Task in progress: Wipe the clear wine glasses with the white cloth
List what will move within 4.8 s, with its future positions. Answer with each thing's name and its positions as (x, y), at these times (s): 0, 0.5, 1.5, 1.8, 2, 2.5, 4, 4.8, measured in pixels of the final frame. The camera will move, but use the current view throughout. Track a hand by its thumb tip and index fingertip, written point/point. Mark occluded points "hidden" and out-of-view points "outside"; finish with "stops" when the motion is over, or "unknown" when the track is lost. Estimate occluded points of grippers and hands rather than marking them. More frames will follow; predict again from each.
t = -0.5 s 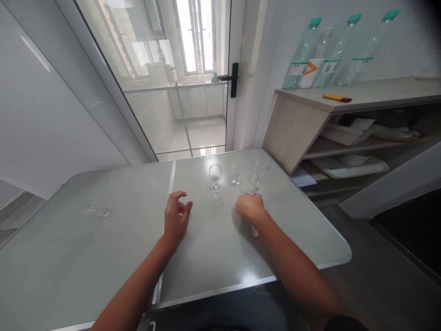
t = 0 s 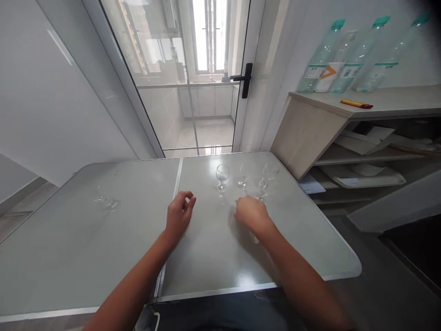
clear wine glass: (105, 199) (105, 199) (148, 196) (175, 206) (178, 208) (196, 205) (202, 211) (203, 207)
white cloth: (256, 239) (208, 202) (198, 209) (217, 187) (222, 182) (213, 192) (208, 199) (208, 197)
left hand: (192, 199)/(191, 200) (75, 206)/(62, 203) (134, 187)/(141, 182) (163, 190)/(179, 188) (174, 195)/(185, 192) (197, 216)/(196, 197) (203, 217)/(203, 202) (201, 214)/(201, 200)
right hand: (240, 213)/(239, 212) (209, 207)/(209, 207) (209, 196)/(208, 201) (219, 188)/(216, 188) (223, 185)/(219, 183) (213, 192)/(212, 194) (210, 193)/(210, 193) (209, 195)/(207, 195)

